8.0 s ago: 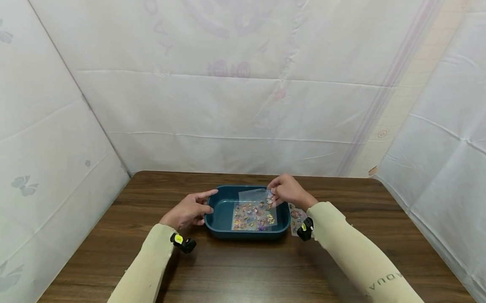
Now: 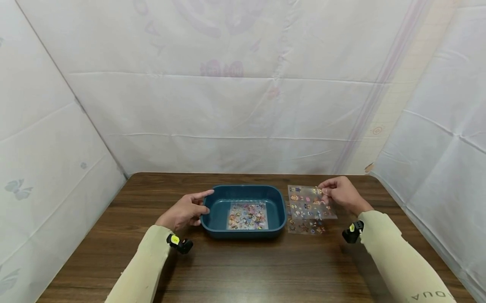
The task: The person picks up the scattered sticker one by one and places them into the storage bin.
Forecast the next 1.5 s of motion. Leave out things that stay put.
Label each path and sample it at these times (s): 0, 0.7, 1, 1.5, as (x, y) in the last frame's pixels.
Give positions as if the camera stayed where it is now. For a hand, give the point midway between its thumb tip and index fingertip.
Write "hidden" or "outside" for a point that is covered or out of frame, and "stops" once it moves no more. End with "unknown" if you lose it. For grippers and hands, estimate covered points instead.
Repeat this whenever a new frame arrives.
clear sticker sheet with colorful cartoon figures: (311, 203) (302, 200) (293, 200) (280, 201)
right hand: (316, 190) (307, 187) (298, 186) (285, 187)

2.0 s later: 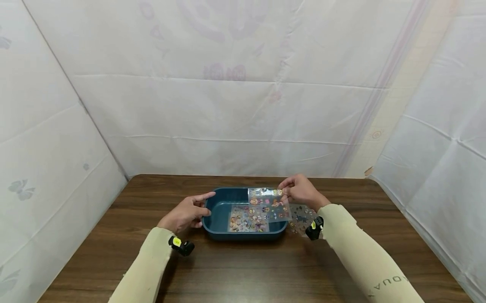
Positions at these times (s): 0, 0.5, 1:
clear sticker sheet with colorful cartoon figures: (270, 205) (260, 206) (253, 209)
right hand: (275, 191) (266, 190) (258, 193)

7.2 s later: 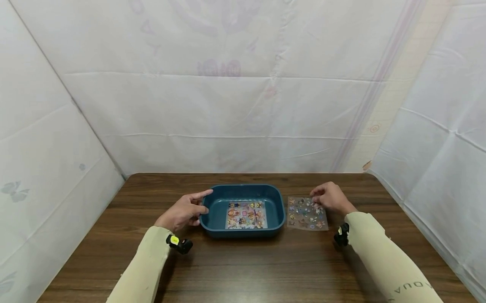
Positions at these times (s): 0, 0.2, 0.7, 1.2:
clear sticker sheet with flower designs: (307, 214) (308, 214) (310, 210) (311, 204)
right hand: (307, 199) (307, 198) (309, 193) (310, 187)

